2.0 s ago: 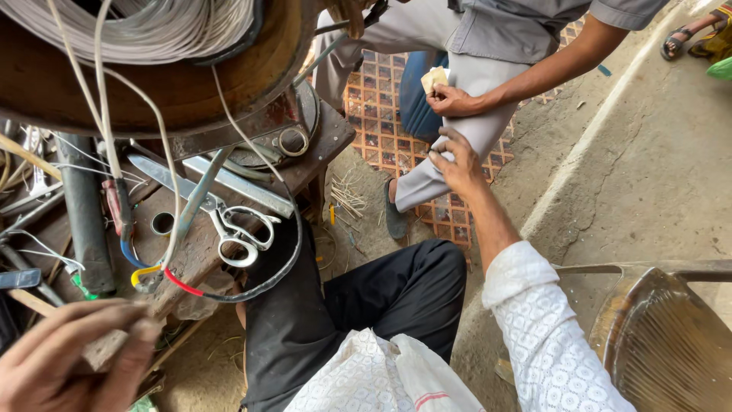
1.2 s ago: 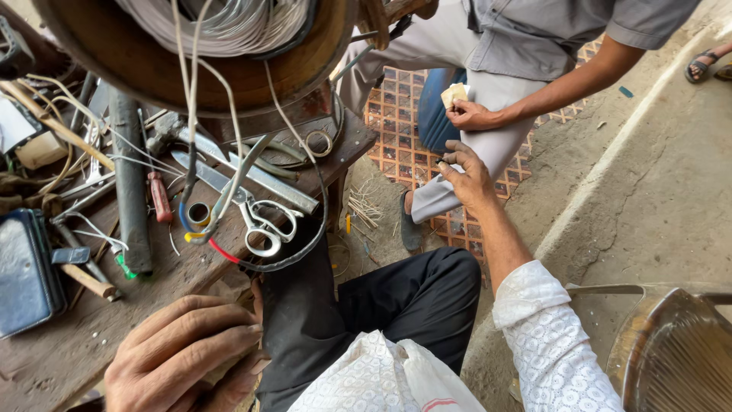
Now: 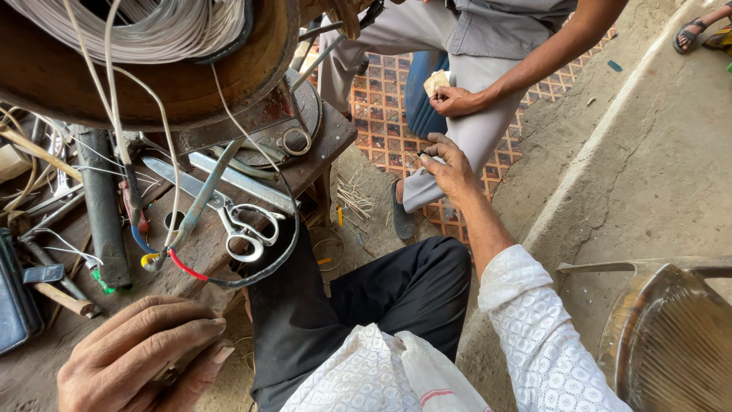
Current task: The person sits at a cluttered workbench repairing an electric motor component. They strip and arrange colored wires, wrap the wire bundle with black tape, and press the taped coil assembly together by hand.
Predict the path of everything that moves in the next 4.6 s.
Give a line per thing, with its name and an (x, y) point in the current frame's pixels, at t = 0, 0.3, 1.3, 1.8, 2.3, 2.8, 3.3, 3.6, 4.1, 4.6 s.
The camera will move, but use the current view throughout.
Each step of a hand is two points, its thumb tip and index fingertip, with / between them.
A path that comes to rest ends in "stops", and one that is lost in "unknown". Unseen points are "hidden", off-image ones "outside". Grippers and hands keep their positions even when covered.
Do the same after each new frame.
black electrical tape strip: (423, 153) (431, 147) (460, 134) (445, 149) (419, 127) (387, 93) (389, 147) (365, 197) (340, 221) (328, 241)
left hand: (231, 339)/(213, 318) (224, 336)/(203, 316) (219, 332)/(199, 312) (220, 339)/(201, 320) (221, 343)/(206, 325) (240, 333)/(233, 314) (225, 327)/(209, 309) (230, 323)/(215, 306) (238, 323)/(226, 306) (220, 310)/(205, 296)
right hand: (421, 155)/(419, 154) (426, 148)/(426, 149) (454, 129)/(458, 122) (439, 144)/(442, 133) (413, 130)/(414, 114) (414, 66)/(405, 59) (408, 128)/(398, 123) (373, 188)/(364, 184) (343, 222)/(334, 220) (334, 246)/(327, 245)

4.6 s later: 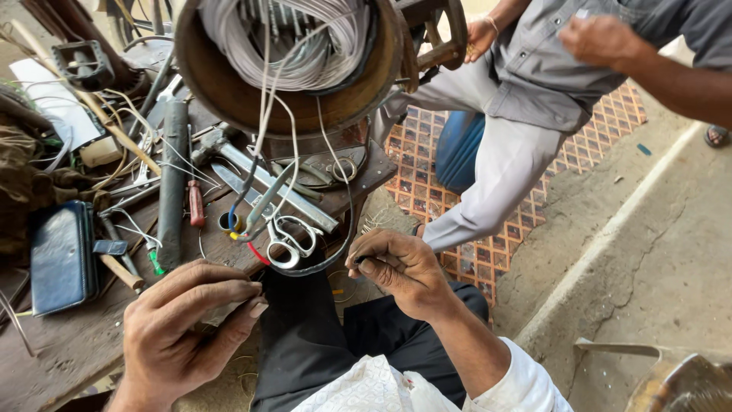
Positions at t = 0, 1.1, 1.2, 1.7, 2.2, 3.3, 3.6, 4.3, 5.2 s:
black electrical tape strip: (359, 260) (340, 267) (335, 267) (349, 249) (297, 251) (349, 198) (325, 225) (306, 240) (260, 270)
cable with colored lead wires: (244, 238) (264, 237) (275, 229) (246, 221) (252, 272) (219, 242) (252, 248) (285, 245) (242, 256)
left hand: (259, 301)/(251, 285) (291, 264)/(268, 214) (300, 266)/(282, 210) (228, 215)/(232, 208) (249, 281)/(220, 233) (215, 253)/(187, 225) (243, 256)/(217, 225) (288, 258)/(270, 206) (252, 250)/(243, 229)
right hand: (364, 266)/(358, 263) (350, 269)/(333, 263) (346, 270)/(322, 265) (369, 235)/(346, 245) (307, 260)/(298, 256) (364, 175)/(337, 190) (338, 229)/(315, 222) (308, 239)/(305, 224) (275, 289)/(274, 275)

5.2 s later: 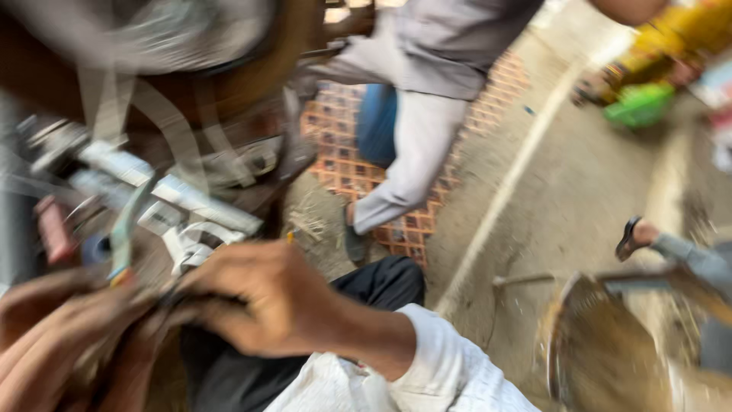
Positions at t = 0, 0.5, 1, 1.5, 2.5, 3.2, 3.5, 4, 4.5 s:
black electrical tape strip: (172, 298) (192, 282) (213, 265) (234, 248) (249, 256) (224, 224) (208, 207) (250, 250) (271, 240)
cable with colored lead wires: (143, 286) (168, 277) (192, 268) (216, 260) (222, 264) (209, 245) (204, 240) (221, 251) (222, 258)
right hand: (196, 316)/(192, 299) (184, 343)/(161, 321) (113, 289)/(127, 269) (275, 231)/(250, 207) (262, 258)/(262, 245) (222, 200)/(217, 196) (230, 179)/(220, 170) (254, 274)/(238, 213) (298, 253)/(288, 244)

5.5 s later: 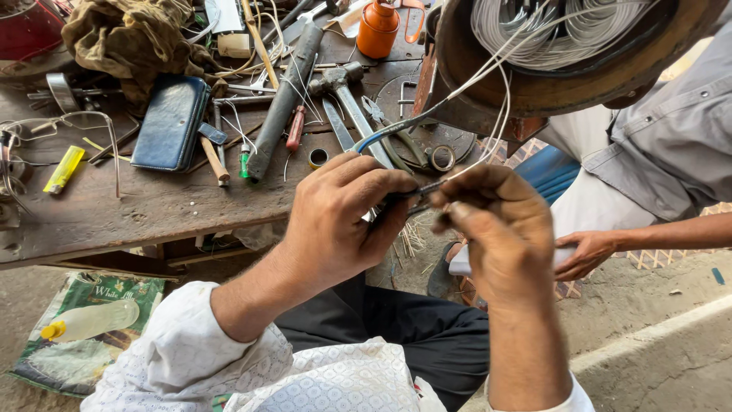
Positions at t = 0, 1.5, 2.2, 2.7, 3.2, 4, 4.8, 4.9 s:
black electrical tape strip: (432, 195) (433, 162) (423, 206) (439, 214) (423, 176) (422, 202) (434, 180) (423, 172)
cable with colored lead wires: (409, 192) (401, 178) (402, 199) (403, 190) (405, 182) (401, 196) (404, 184) (402, 180)
left hand: (407, 202)/(407, 185) (409, 224)/(415, 203) (411, 218)/(415, 190) (407, 214)/(409, 198) (414, 214)/(423, 182) (406, 217)/(412, 190) (402, 220)/(405, 198) (406, 208)/(410, 187)
right hand: (462, 207)/(460, 174) (456, 169)/(442, 160) (437, 224)/(435, 163) (453, 241)/(448, 223) (431, 168)/(430, 164) (419, 226)/(415, 194) (459, 191)/(450, 176) (446, 170)/(438, 162)

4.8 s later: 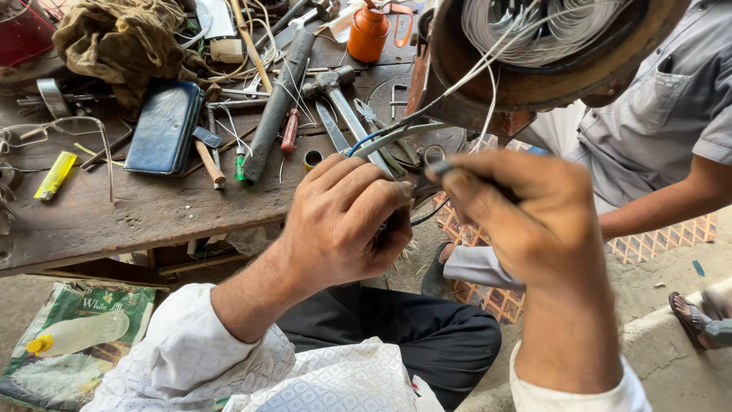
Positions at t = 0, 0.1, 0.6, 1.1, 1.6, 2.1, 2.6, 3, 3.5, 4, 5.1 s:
black electrical tape strip: (429, 175) (418, 168) (415, 197) (442, 199) (434, 199) (427, 198) (425, 156) (424, 199) (422, 160) (413, 173) (412, 171)
cable with colored lead wires: (400, 181) (398, 176) (396, 192) (403, 185) (405, 183) (404, 190) (401, 173) (403, 184) (413, 168) (399, 175) (396, 182)
left hand: (399, 216)/(402, 193) (402, 204)/(406, 183) (399, 209)/(411, 177) (394, 208)/(401, 190) (409, 198)/(409, 177) (405, 208)/(413, 177) (403, 201)/(410, 179) (411, 195)/(409, 180) (407, 180)/(411, 166) (399, 164)/(389, 155) (414, 201)/(422, 184)
right hand: (454, 185)/(444, 171) (440, 166)/(432, 158) (426, 205)/(426, 161) (470, 220)/(456, 206) (473, 130)/(461, 143) (426, 219)/(415, 208) (439, 155)/(435, 148) (459, 153)/(451, 133) (458, 180)/(436, 159) (432, 187)/(432, 166) (434, 182)/(430, 164)

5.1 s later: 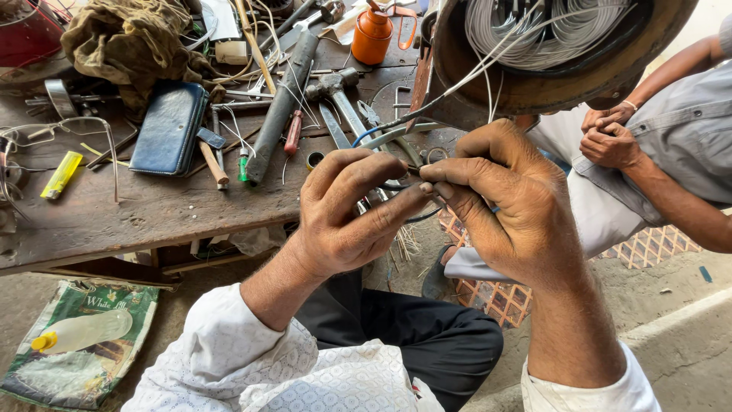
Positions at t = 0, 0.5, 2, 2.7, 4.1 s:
black electrical tape strip: (414, 174) (423, 184) (419, 187) (426, 196) (430, 196)
cable with colored lead wires: (398, 184) (410, 185) (400, 187) (409, 196) (410, 195)
left hand: (416, 204)/(424, 187) (427, 214)/(429, 202) (413, 170)/(406, 156) (415, 177)/(413, 166) (416, 197)/(418, 184)
right hand: (437, 185)/(433, 166) (441, 185)/(439, 165) (436, 199)/(432, 171) (443, 203)/(436, 183) (449, 206)/(437, 189)

